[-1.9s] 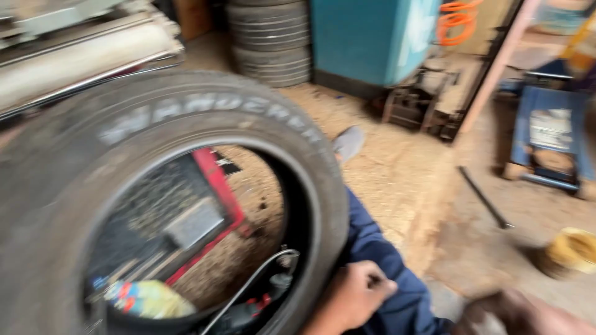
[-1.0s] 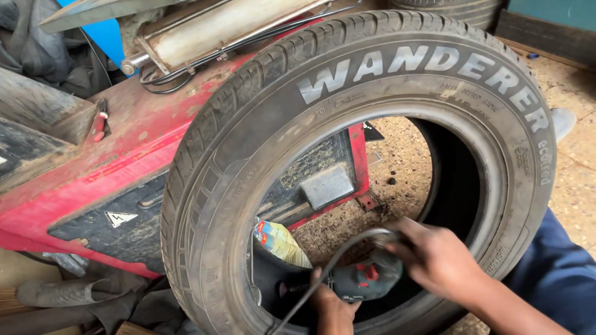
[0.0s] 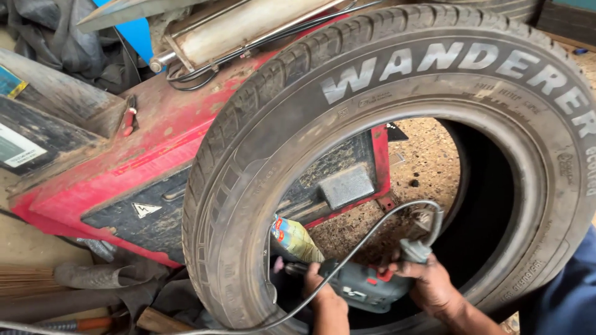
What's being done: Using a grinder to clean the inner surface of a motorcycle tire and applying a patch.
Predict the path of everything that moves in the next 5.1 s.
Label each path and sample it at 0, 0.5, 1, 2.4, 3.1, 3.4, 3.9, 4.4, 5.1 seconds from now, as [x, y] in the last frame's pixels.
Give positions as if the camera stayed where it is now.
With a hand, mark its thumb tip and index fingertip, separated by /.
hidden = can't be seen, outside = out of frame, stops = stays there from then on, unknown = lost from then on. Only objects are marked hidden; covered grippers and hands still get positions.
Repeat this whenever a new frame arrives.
grey-green corded drill with pink grinding stone: [365, 285] [364, 287] [370, 289] [375, 296] [370, 297] [370, 301] [371, 299] [368, 297] [365, 293]
left hand: [315, 261]/[324, 262] [311, 265]/[322, 265] [322, 265]/[331, 265] [318, 269]/[321, 274] [315, 269]/[320, 275] [312, 271]/[320, 277] [307, 268]/[314, 275] [313, 267]/[317, 276] [311, 265]/[319, 275]
right hand: [394, 270]/[396, 260] [400, 272]/[394, 263] [409, 271]/[403, 265] [418, 280]/[408, 275] [407, 278]/[403, 275] [405, 279]/[400, 278] [404, 277]/[398, 274] [401, 276]/[396, 272] [395, 268]/[392, 266]

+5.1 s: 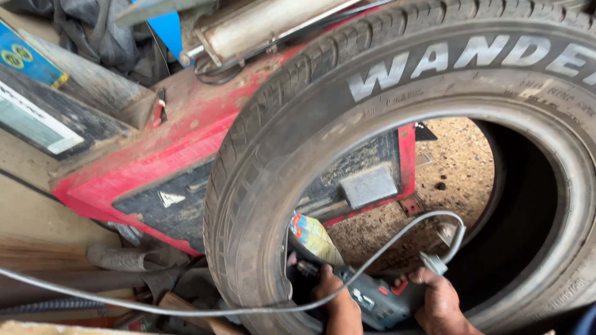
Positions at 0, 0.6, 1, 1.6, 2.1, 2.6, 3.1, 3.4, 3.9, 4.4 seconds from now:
grey-green corded drill with pink grinding stone: [378, 297] [370, 287] [365, 277] stops
left hand: [323, 263]/[331, 274] [316, 254]/[317, 258] [314, 250]/[314, 256] stops
right hand: [411, 274]/[408, 271] [403, 269]/[399, 266] [398, 260]/[394, 258] [393, 254]/[393, 253] stops

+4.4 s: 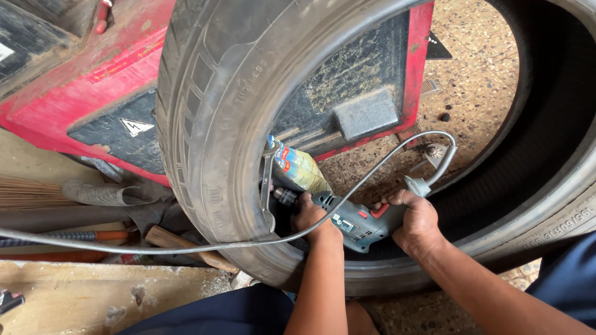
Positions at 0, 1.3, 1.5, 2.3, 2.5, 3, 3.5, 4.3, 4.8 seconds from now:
grey-green corded drill with pink grinding stone: [359, 222] [367, 232] [360, 226] stops
left hand: [304, 192]/[309, 199] [313, 198]/[313, 210] [308, 196]/[309, 208] [303, 199]/[298, 213] [304, 201]/[306, 212] [306, 199]/[308, 211] [305, 201]/[311, 210] [306, 198]/[311, 207] [307, 197]/[314, 205]

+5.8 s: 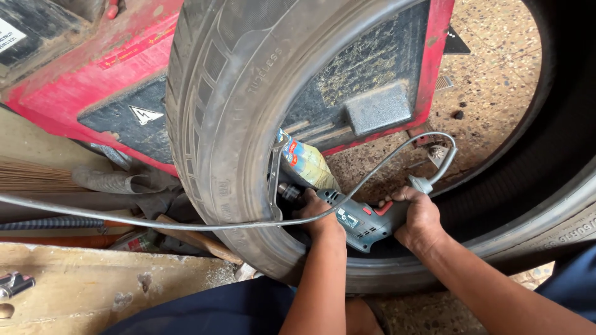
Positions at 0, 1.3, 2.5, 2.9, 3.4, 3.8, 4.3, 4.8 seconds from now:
grey-green corded drill with pink grinding stone: [363, 220] [363, 219] [400, 226] [393, 228] [403, 230] [408, 227] [416, 225] [430, 222]
left hand: [308, 188]/[307, 200] [304, 187]/[302, 205] [387, 198]/[374, 193] [368, 199]/[353, 196] [357, 199]/[363, 200] [360, 195]/[361, 198] [367, 194]/[369, 196] [378, 190]/[381, 194]
right hand: [396, 194]/[397, 195] [395, 192]/[396, 193] [425, 204]/[423, 202] [416, 242]/[408, 230] [428, 239]/[427, 232] [437, 238]/[433, 229] [455, 237]/[451, 225] [469, 234]/[462, 223]

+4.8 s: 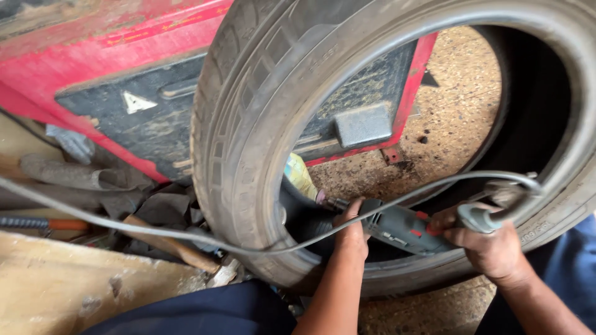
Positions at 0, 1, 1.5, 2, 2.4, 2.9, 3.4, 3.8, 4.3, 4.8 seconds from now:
grey-green corded drill with pink grinding stone: [408, 229] [399, 233] [398, 233] [397, 232] [397, 232] [389, 229] [397, 235] [401, 233] [405, 228] [398, 235]
left hand: [358, 199]/[359, 204] [345, 206]/[347, 206] [340, 205]/[341, 206] [340, 203]/[343, 204] [338, 204]/[340, 206] [337, 203]/[342, 205] [340, 205]/[340, 204] [346, 205]/[341, 206] [350, 200]/[346, 201] [344, 206]/[342, 200]
right hand: [447, 237]/[440, 227] [442, 232]/[437, 221] [441, 232]/[436, 220] [441, 231]/[434, 220] [442, 231]/[433, 218] [439, 226]/[426, 217] [442, 225]/[431, 220] [447, 227]/[435, 218] [455, 224]/[444, 211] [443, 229]/[434, 216]

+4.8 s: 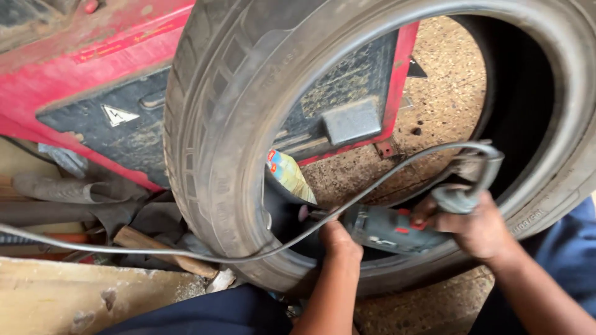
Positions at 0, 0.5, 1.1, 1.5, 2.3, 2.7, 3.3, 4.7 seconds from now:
grey-green corded drill with pink grinding stone: [393, 230] [384, 227] [379, 224] [372, 228] [364, 226] [359, 228] [359, 231] [356, 234]
left hand: [340, 203]/[338, 197] [337, 205]/[344, 205] [335, 206]/[342, 204] [322, 206]/[324, 210] [315, 205]/[315, 207] [309, 204]/[302, 215] [310, 202]/[315, 210] [300, 200]/[300, 212]
right hand: [435, 222]/[426, 210] [417, 224]/[409, 214] [407, 214]/[401, 208] [405, 219]/[399, 213] [403, 219]/[399, 207] [397, 215]/[393, 206] [398, 217]/[394, 208] [394, 221]/[392, 215]

